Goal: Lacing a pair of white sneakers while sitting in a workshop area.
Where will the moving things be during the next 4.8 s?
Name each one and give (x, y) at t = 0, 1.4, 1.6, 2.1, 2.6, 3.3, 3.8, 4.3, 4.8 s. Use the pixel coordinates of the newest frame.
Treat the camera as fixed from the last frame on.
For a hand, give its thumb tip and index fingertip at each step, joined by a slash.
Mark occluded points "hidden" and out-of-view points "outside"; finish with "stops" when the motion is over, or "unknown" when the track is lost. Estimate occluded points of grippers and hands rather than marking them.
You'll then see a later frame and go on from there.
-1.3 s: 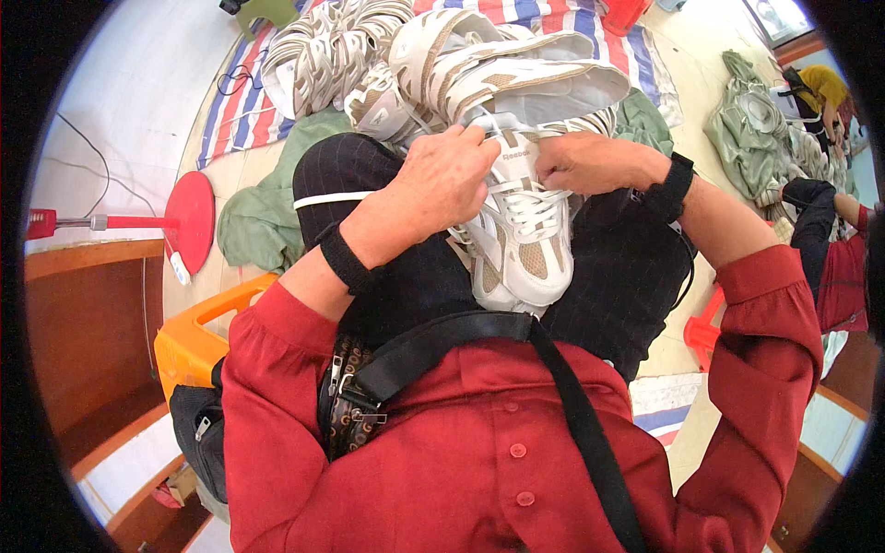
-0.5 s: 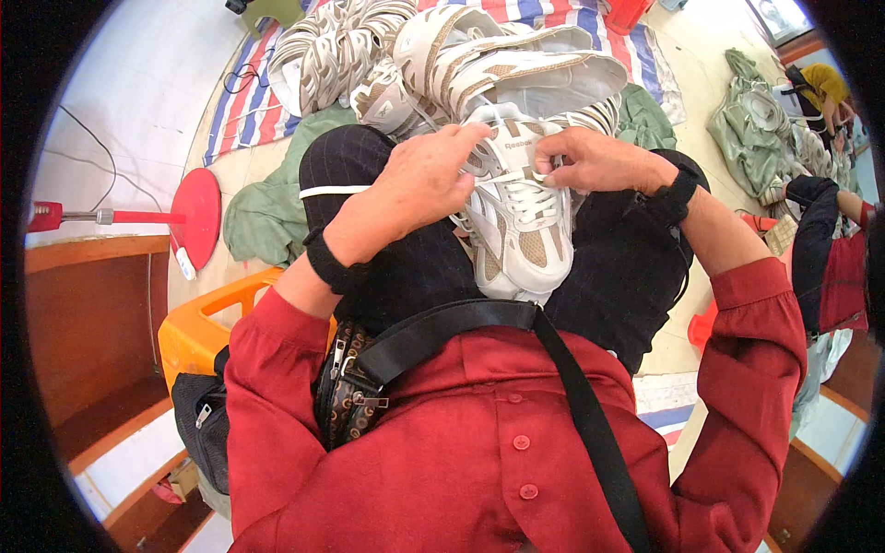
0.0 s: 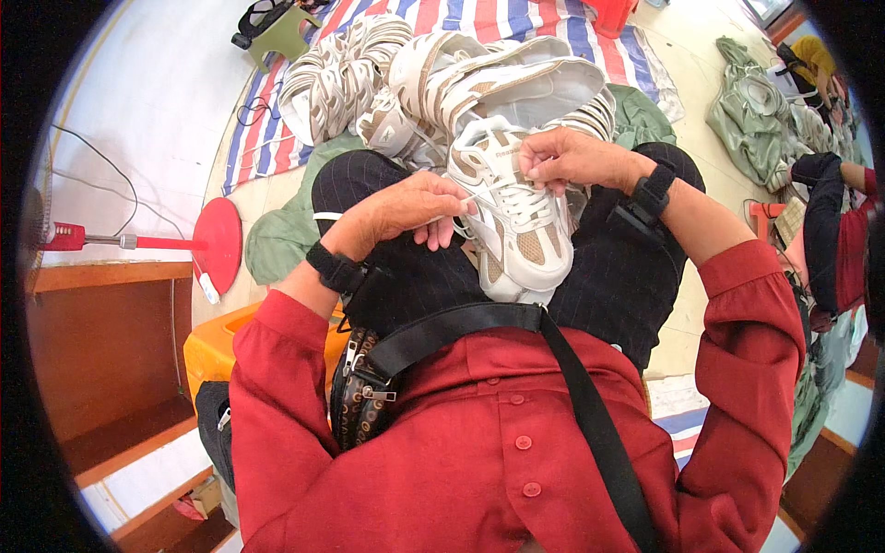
white and beige sneaker upper: (517, 210) (516, 208) (515, 209) (517, 203) (516, 206) (512, 206) (515, 206) (549, 219) (549, 219)
white shoelace: (514, 199) (507, 195) (505, 194) (505, 190) (498, 188) (482, 193) (505, 195) (578, 212) (535, 303)
left hand: (469, 206)/(474, 221) (488, 197)/(493, 215) (471, 181)/(470, 176) (442, 201)/(457, 178) (411, 203)/(411, 201) (373, 236)/(366, 243) (466, 214)/(479, 186) (515, 237)/(525, 231) (314, 334)/(339, 312)
right hand: (534, 177)/(532, 177) (531, 178)/(529, 174) (531, 182)/(529, 177) (532, 175)/(533, 170) (533, 174)/(530, 170) (553, 178)/(549, 167) (530, 185)/(527, 176) (670, 195)/(659, 188) (732, 272)/(724, 266)

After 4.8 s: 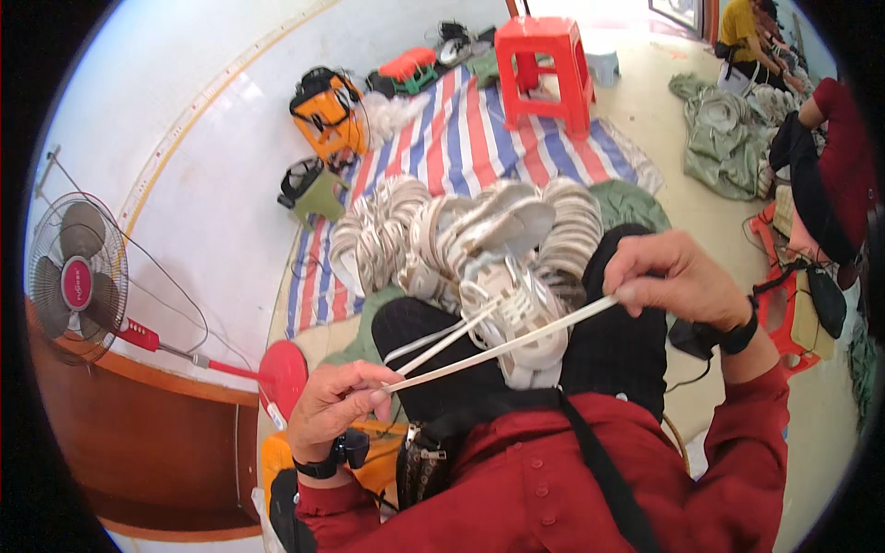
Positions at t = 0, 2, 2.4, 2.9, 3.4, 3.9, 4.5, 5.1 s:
white and beige sneaker upper: (516, 312) (519, 322) (519, 322) (519, 322) (519, 322) (523, 321) (520, 326) (518, 335)
white shoelace: (491, 351) (509, 312) (508, 313) (508, 314) (509, 313) (512, 313) (502, 319) (500, 326)
left hand: (380, 392)/(394, 379) (490, 299)/(487, 298) (488, 301)/(484, 298) (488, 300)/(483, 300) (487, 303)/(481, 306) (495, 300)/(488, 299) (493, 296)/(488, 296) (490, 304)/(485, 304)
right hand: (623, 296)/(615, 295) (494, 276)/(493, 269) (491, 278)/(490, 266) (491, 278)/(490, 266) (489, 282)/(489, 269) (497, 278)/(490, 262) (512, 292)/(514, 287) (508, 303)/(509, 296)

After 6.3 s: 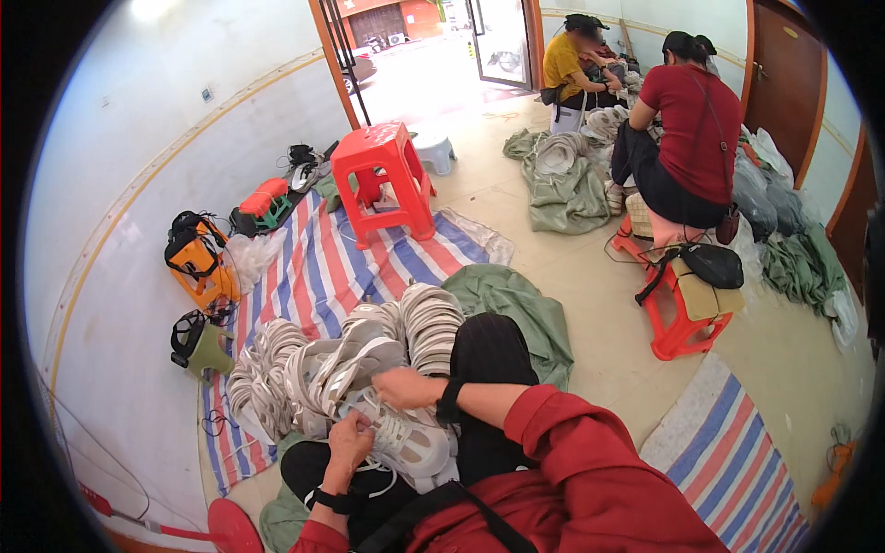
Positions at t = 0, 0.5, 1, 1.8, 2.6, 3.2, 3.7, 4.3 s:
white shoelace: (390, 426) (395, 419) (408, 394) (422, 385) (388, 423) (387, 422) (382, 422) (368, 423)
left hand: (368, 429)/(365, 423) (365, 428)/(366, 425) (364, 427)/(366, 423) (371, 423)/(371, 411) (364, 448)/(359, 441) (353, 459)/(350, 459) (333, 485)/(333, 483) (236, 496)/(236, 499)
right hand: (383, 397)/(386, 392) (445, 338)/(448, 333) (524, 277)/(529, 276) (635, 162)/(642, 172) (404, 400)/(401, 389) (404, 389)/(407, 390) (416, 367)/(416, 362) (547, 222)/(542, 216)

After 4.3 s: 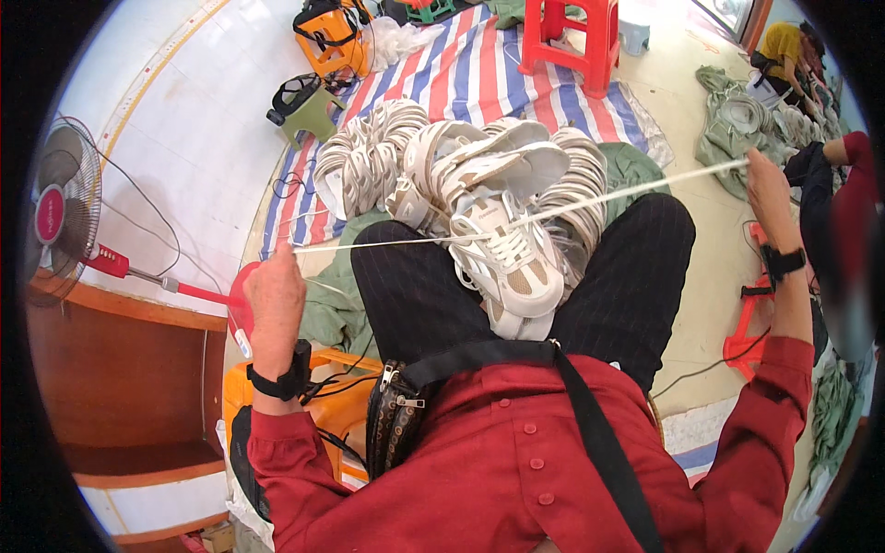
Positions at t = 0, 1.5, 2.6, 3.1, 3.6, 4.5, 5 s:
white shoelace: (509, 232) (483, 251) (498, 245) (495, 250) (498, 246) (474, 259) (489, 264)
left hand: (287, 262)/(285, 266) (390, 223)/(395, 219) (421, 220)/(425, 219) (429, 228)/(427, 228) (449, 242)/(447, 240) (452, 245)/(453, 235) (487, 289)/(485, 292)
right hand: (752, 164)/(750, 156) (609, 191)/(605, 186) (534, 221)/(530, 216) (537, 225)/(528, 221) (529, 221)/(527, 213) (499, 271)/(518, 288) (494, 278)/(514, 296)

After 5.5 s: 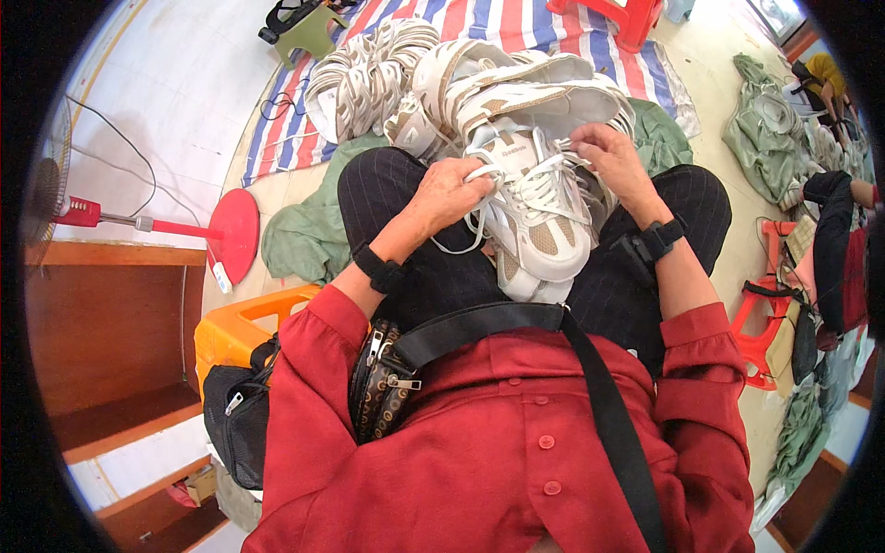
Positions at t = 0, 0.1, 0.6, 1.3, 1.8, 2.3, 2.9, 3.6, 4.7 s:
white and beige sneaker upper: (534, 202) (534, 202) (533, 202) (534, 203) (535, 206) (534, 202) (537, 208) (541, 212) (534, 220)
white shoelace: (526, 184) (526, 184) (527, 184) (530, 183) (530, 185) (530, 184) (526, 197) (527, 206) (514, 204)
left hand: (488, 185)/(484, 185) (487, 184)/(484, 182) (495, 190)/(493, 195) (495, 188)/(491, 195) (496, 188)/(488, 196) (501, 182)/(493, 185) (490, 176)/(503, 158) (488, 196)/(493, 184) (510, 178)/(506, 180)
right hand: (579, 146)/(573, 143) (567, 155)/(560, 152) (562, 165)/(556, 163) (560, 165)/(556, 162) (561, 168)/(556, 165) (563, 162)/(555, 158) (553, 156)/(534, 149) (544, 169)/(539, 166) (513, 158)/(519, 161)

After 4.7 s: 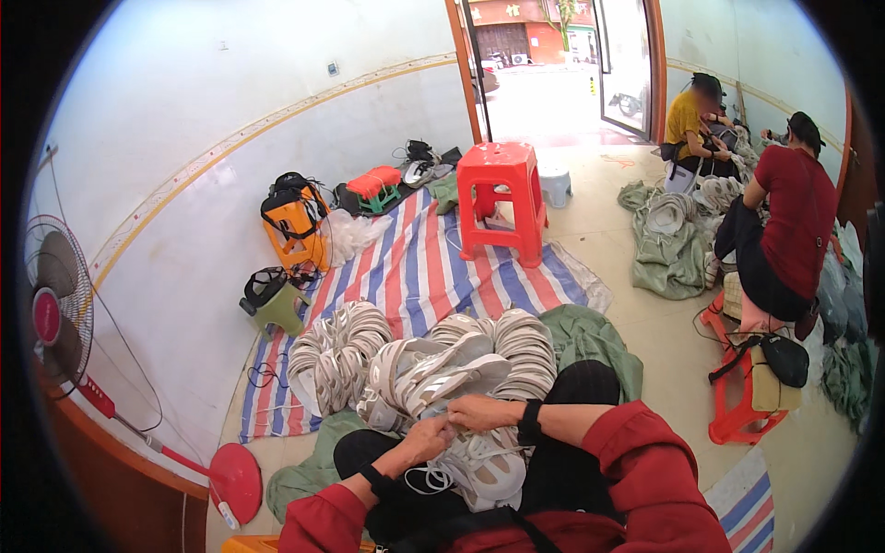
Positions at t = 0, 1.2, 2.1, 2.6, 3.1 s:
white and beige sneaker upper: (480, 456) (479, 455) (453, 460) stops
white shoelace: (463, 449) (464, 451) (501, 514) (450, 478) (435, 455)
left hand: (454, 434)/(453, 434) (443, 431)/(440, 433) outside outside (448, 384)/(457, 390)
right hand: (451, 419)/(458, 418) (449, 419)/(456, 420) (405, 484)/(395, 477) outside outside

